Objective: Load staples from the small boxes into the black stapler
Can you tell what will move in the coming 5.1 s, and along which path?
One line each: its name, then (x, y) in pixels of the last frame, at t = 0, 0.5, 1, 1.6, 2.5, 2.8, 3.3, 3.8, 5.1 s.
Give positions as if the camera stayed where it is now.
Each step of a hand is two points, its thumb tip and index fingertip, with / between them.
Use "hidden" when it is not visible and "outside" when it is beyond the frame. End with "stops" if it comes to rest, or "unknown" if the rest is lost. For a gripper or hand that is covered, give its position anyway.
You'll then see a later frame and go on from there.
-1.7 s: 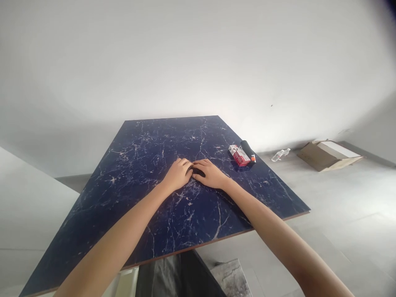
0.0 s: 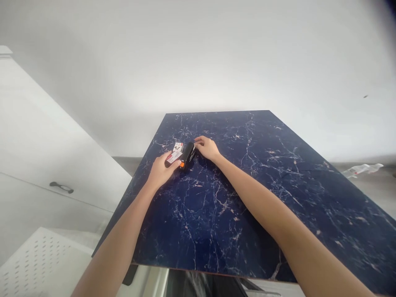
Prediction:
black stapler with orange button: (187, 156) (190, 154) (197, 158) stops
red and white staple box: hidden (159, 154) (173, 157) (174, 149) (183, 155) (184, 154) (179, 153) (182, 153) (175, 162)
left hand: (178, 160)/(173, 152) (164, 154)/(163, 152) (172, 161)/(171, 158) (169, 155)/(170, 146) (176, 160)/(181, 153) (177, 156)/(178, 151) (169, 154)/(171, 150) (174, 153)/(173, 151) (171, 159)/(169, 161)
right hand: (197, 144)/(194, 142) (201, 149)/(193, 145) (204, 141)/(202, 140) (211, 137)/(211, 136) (192, 147)/(192, 145) (193, 146)/(191, 144) (194, 146)/(187, 143) (189, 147)/(187, 143) (199, 144)/(201, 134)

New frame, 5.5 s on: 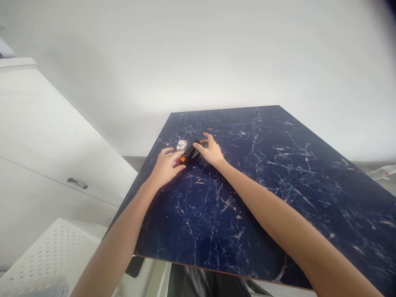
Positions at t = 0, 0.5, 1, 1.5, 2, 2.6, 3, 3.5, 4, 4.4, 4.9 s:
black stapler with orange button: (191, 153) (191, 151) (191, 151) (190, 156) (234, 185) (234, 182) (232, 175) (232, 180) stops
red and white staple box: (175, 160) (174, 161) (173, 167) (199, 200) (199, 200) (199, 200) (199, 200) (199, 200) (199, 200) (199, 200) (200, 186)
small white box with black picture: (181, 145) (181, 145) (181, 145) (200, 156) (226, 170) (232, 155) stops
flat white staple box with red border: (177, 157) (177, 157) (177, 157) (194, 169) (213, 183) (214, 176) (211, 170) (212, 171) (210, 161) (216, 166) (216, 166)
left hand: (183, 167)/(184, 153) (176, 159)/(177, 149) (170, 156)/(173, 160) (184, 148)/(191, 147) (208, 175)/(211, 163) (211, 182)/(214, 173) (207, 174)/(207, 165) (206, 176)/(207, 166) (205, 168)/(202, 157) (206, 173)/(206, 173) (205, 194)/(203, 188)
right hand: (194, 144)/(201, 135) (208, 135)/(206, 133) (207, 137)/(201, 141) (196, 142)/(197, 147) (244, 168)/(235, 172) (239, 187)/(233, 178) (237, 178)/(236, 174) (238, 182)/(234, 175) (240, 179)/(235, 174) (237, 181)/(234, 173) (241, 191)/(231, 163)

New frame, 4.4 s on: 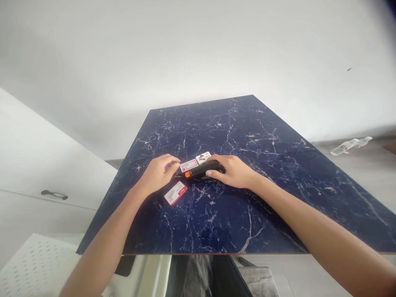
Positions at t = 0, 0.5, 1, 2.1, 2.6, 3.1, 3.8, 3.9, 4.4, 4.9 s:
black stapler with orange button: (203, 171) (203, 170) (204, 162) (201, 159) stops
red and white staple box: (175, 193) (175, 181) (186, 170) (197, 172) (183, 162) (191, 169) (182, 173) (184, 173) stops
left hand: (179, 167)/(181, 167) (178, 187)/(177, 182) (189, 178)/(189, 162) (186, 175)/(190, 166) (176, 163)/(176, 160) (182, 168)/(183, 166) (172, 163)/(172, 163) (174, 164)/(173, 163) (176, 165)/(174, 167) (179, 165)/(176, 168)
right hand: (208, 172)/(206, 164) (213, 180)/(203, 155) (208, 173)/(206, 144) (204, 182)/(203, 163) (213, 163)/(211, 159) (209, 172)/(203, 165) (202, 184)/(195, 177) (201, 185)/(195, 177) (201, 183)/(199, 182) (202, 184)/(199, 183)

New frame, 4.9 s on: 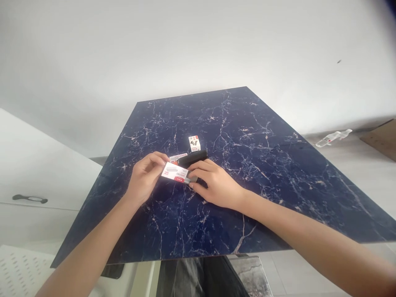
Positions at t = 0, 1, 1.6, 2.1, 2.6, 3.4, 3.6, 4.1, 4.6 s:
red and white staple box: (176, 173) (179, 179) (180, 170) (186, 174) (181, 168) (181, 169) (183, 170) (183, 167) (181, 165)
left hand: (166, 164)/(164, 167) (173, 169)/(174, 171) (169, 165)/(171, 158) (176, 172)/(179, 168) (165, 167)/(171, 163) (166, 166)/(170, 169) (169, 167)/(172, 171) (171, 165)/(169, 164) (172, 165)/(168, 165)
right hand: (192, 183)/(190, 182) (192, 190)/(192, 194) (199, 171)/(198, 173) (203, 167)/(201, 169) (201, 168)/(198, 171) (200, 167)/(197, 168) (201, 164)/(199, 166) (213, 148)/(209, 147) (212, 149)/(212, 155)

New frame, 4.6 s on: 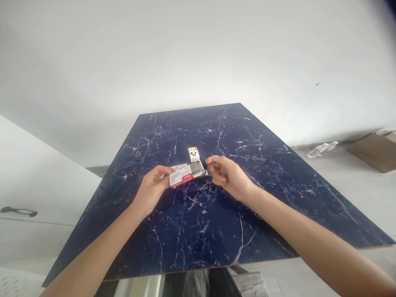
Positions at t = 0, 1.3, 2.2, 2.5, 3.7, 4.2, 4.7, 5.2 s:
black stapler with orange button: (199, 175) (199, 175) (191, 171) stops
red and white staple box: (183, 175) (195, 199) (190, 201) stops
strip of metal staples: hidden hidden (219, 172) (212, 164) hidden hidden (225, 155) (213, 170)
left hand: (176, 175)/(171, 175) (192, 215)/(192, 173) (176, 179)/(178, 172) stops
right hand: (212, 161)/(212, 167) (197, 185)/(193, 188) (220, 172)/(215, 169) (213, 166)/(210, 164) (203, 177)/(207, 175) (211, 174)/(210, 172) (225, 158)/(222, 152) (213, 173)/(208, 169)

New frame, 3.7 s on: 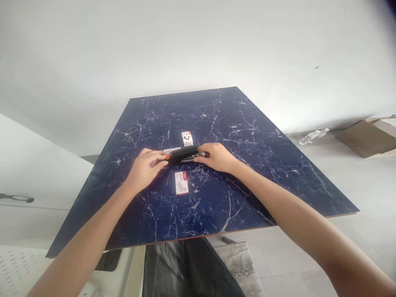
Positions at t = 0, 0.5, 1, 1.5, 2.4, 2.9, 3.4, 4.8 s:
red and white staple box: (181, 182) (181, 182) (181, 182) (181, 182) (181, 182) (181, 182) (181, 182) (190, 192)
strip of metal staples: hidden hidden (217, 137) (205, 153) (204, 154) hidden hidden hidden
left hand: (166, 162)/(168, 158) (166, 162)/(168, 157) (166, 161)/(167, 157) (166, 162)/(167, 157) (166, 162)/(168, 156) (166, 162)/(168, 156) (168, 165)/(168, 151) (177, 178)/(179, 155)
right hand: (195, 160)/(199, 158) (203, 157)/(202, 155) (217, 141)/(214, 135) (205, 155)/(200, 152) (204, 156)/(200, 153) (208, 158)/(203, 147) (203, 167)/(207, 165) (194, 204)/(189, 193)

